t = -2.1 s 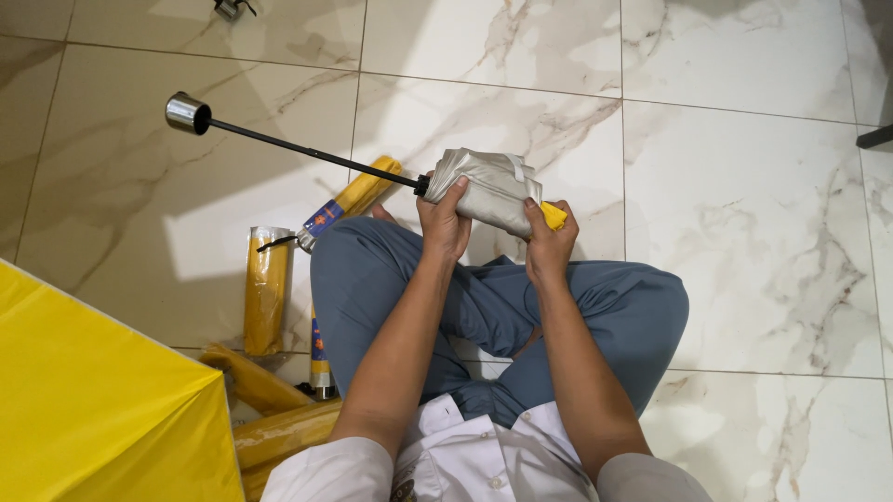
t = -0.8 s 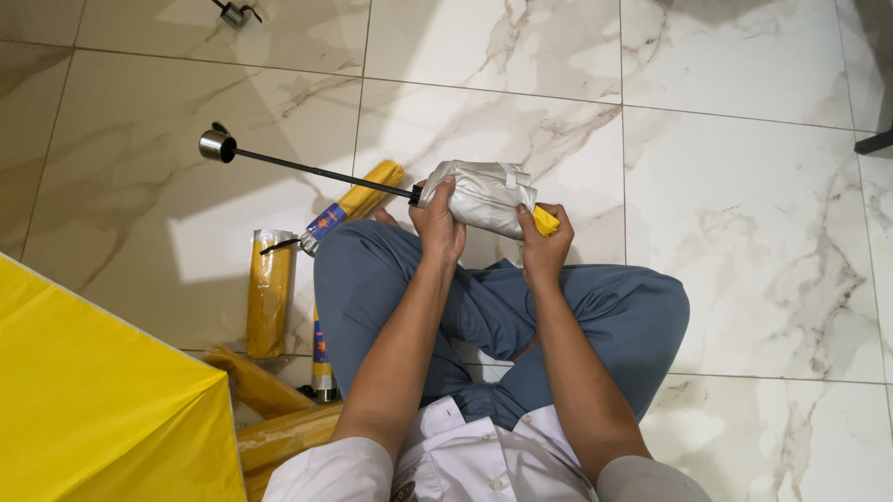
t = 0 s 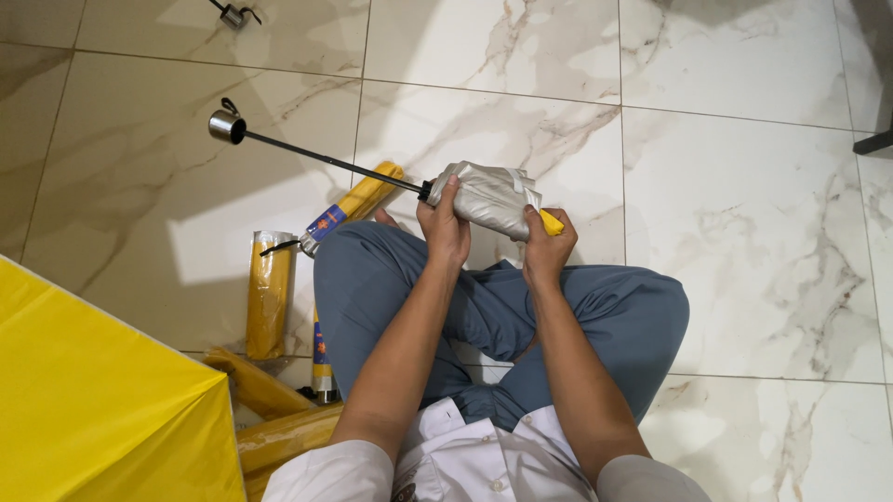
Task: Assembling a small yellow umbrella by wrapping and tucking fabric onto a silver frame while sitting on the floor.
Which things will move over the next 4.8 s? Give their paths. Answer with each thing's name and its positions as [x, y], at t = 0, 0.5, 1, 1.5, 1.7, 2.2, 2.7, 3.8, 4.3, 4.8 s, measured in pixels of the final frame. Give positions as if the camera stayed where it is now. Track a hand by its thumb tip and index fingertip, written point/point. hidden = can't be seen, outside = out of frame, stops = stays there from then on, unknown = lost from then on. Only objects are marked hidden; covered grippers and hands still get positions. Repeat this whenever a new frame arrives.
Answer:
silver and yellow folding umbrella: [484, 199] [483, 199] [478, 196] [488, 194] [478, 194] [469, 197] [460, 202] [546, 189] [550, 198] [544, 228]
left hand: [458, 173]/[445, 177] [459, 175]/[446, 182] [456, 175]/[443, 182] [477, 191]/[460, 174] [464, 185]/[447, 173] [451, 177]/[436, 173] [445, 174]/[425, 176] [530, 202]/[521, 190] [547, 238]/[546, 196] [545, 268]/[543, 245]
right hand: [529, 210]/[537, 219] [530, 207]/[537, 219] [520, 206]/[523, 215] [529, 205]/[535, 217] [520, 203]/[522, 212] [514, 205]/[515, 221] [502, 214]/[508, 212] [584, 203]/[601, 226] [585, 206]/[600, 225] [582, 224]/[597, 241]

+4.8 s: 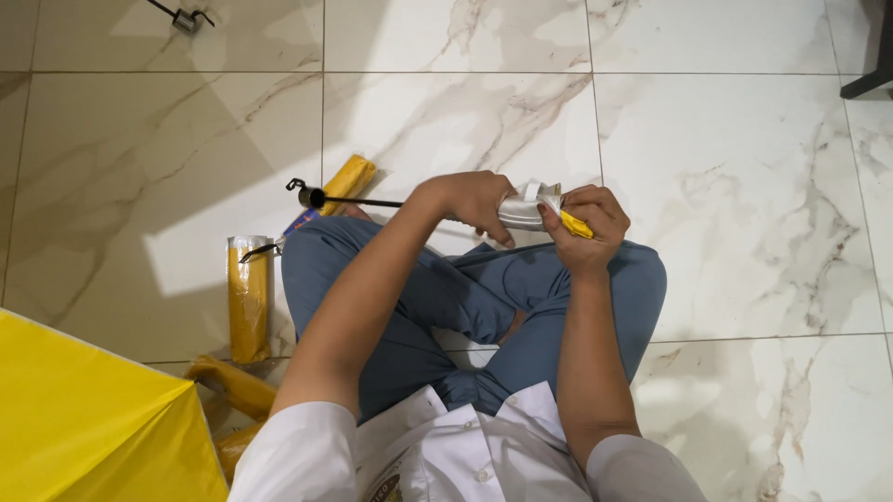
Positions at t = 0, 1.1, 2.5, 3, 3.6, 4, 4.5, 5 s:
silver and yellow folding umbrella: [508, 208] [521, 201] [526, 206] [530, 211] [524, 188] [496, 182] [485, 166] [492, 182]
left hand: [513, 249]/[511, 225] [502, 233]/[494, 231] [520, 240]/[525, 174] [520, 237]/[508, 235] [503, 209]/[496, 209] [479, 200]/[474, 199] [475, 186]/[467, 184] [476, 199]/[473, 197]
right hand: [542, 200]/[560, 216] [573, 262]/[591, 143] [563, 185]/[585, 182] [561, 190]/[583, 187] [538, 230]/[545, 161] [513, 207]/[509, 198] [498, 194]/[505, 186] [515, 188]/[508, 181]

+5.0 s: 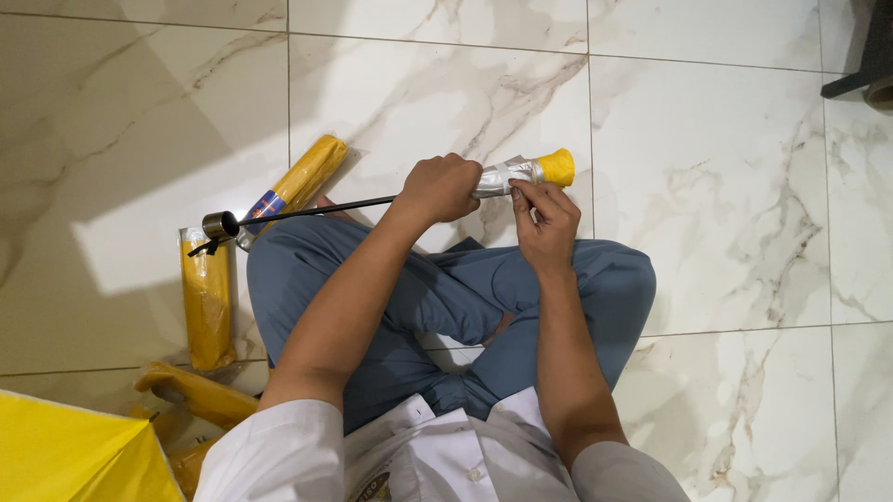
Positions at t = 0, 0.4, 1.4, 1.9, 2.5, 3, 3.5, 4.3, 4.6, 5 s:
silver and yellow folding umbrella: [488, 181] [492, 186] [551, 211] [594, 234] [584, 240] [584, 208] [568, 182] [562, 182] [560, 174] [573, 174]
left hand: [469, 198]/[465, 195] [467, 202]/[466, 193] [521, 219]/[527, 192] [593, 230]/[585, 214] [595, 272]/[568, 269] [585, 246]/[588, 241] [572, 223]/[576, 208] [579, 200]/[571, 188] [572, 196]/[564, 184] [571, 195]/[557, 187]
right hand: [515, 191]/[508, 183] [516, 189]/[511, 181] [581, 283]/[679, 155] [632, 216]/[698, 205] [596, 263]/[693, 164] [555, 215]/[591, 152] [591, 244]/[690, 151] [660, 222]/[648, 214] [616, 218]/[614, 218] [601, 208]/[604, 209]

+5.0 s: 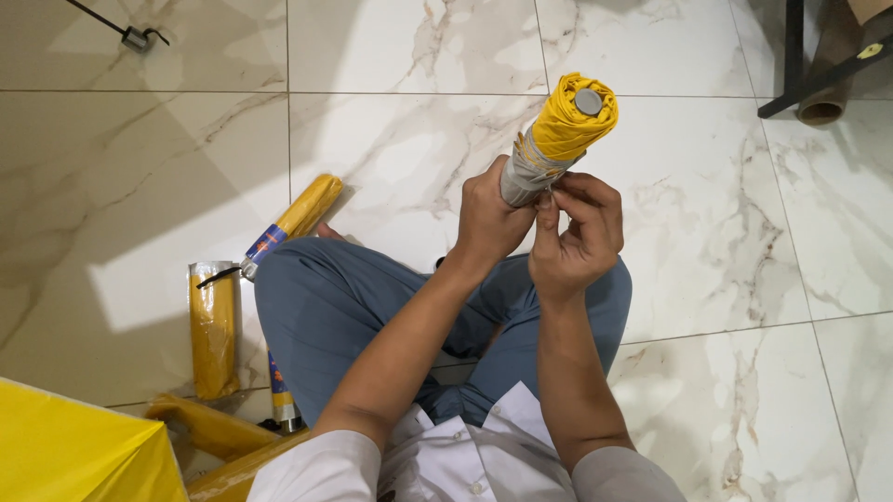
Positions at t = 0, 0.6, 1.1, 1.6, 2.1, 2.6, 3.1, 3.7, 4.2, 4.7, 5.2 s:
silver and yellow folding umbrella: [529, 170] [526, 169] [559, 206] [570, 218] [544, 202] [543, 209] [530, 198] [543, 212] [467, 210] [457, 198] [434, 209]
left hand: [533, 193]/[520, 186] [536, 194]/[517, 184] [565, 215]/[547, 207] [566, 235]/[552, 219] [561, 212]/[550, 202] [560, 227]/[550, 195] [546, 213]/[537, 196] [550, 221]/[540, 220] [482, 226]/[475, 189] [485, 205]/[471, 189] [451, 205]/[422, 201]
right hand: [551, 191]/[553, 191] [538, 205]/[542, 187] [533, 230]/[546, 164] [551, 255]/[526, 153] [505, 238]/[556, 118] [532, 248]/[539, 143] [507, 231]/[525, 131] [524, 202]/[612, 148] [464, 200]/[479, 178] [452, 223]/[484, 167] [462, 250]/[466, 220]

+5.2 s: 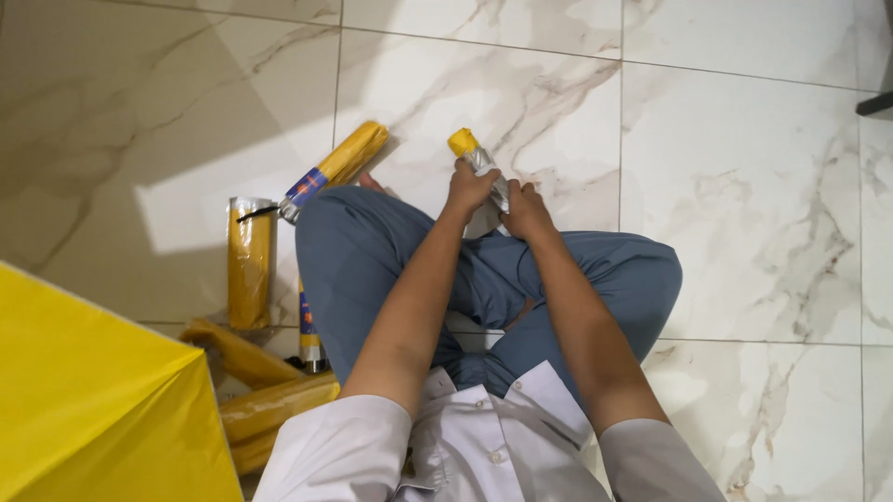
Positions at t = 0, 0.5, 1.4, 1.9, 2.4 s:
silver and yellow folding umbrella: [484, 170] [477, 176] [478, 194] [478, 194] hidden
yellow umbrella sleeve in clear plastic: [250, 264] [250, 264] [215, 121] [488, 149] [480, 134]
left hand: [498, 168]/[467, 160] [353, 134]/[342, 114] [258, 139]/[210, 103] [504, 176]/[535, 150] [507, 165]/[493, 144]
right hand: [501, 217]/[510, 187] [485, 207]/[496, 161] [466, 179]/[465, 152] [537, 194]/[536, 150] [522, 170]/[522, 149]

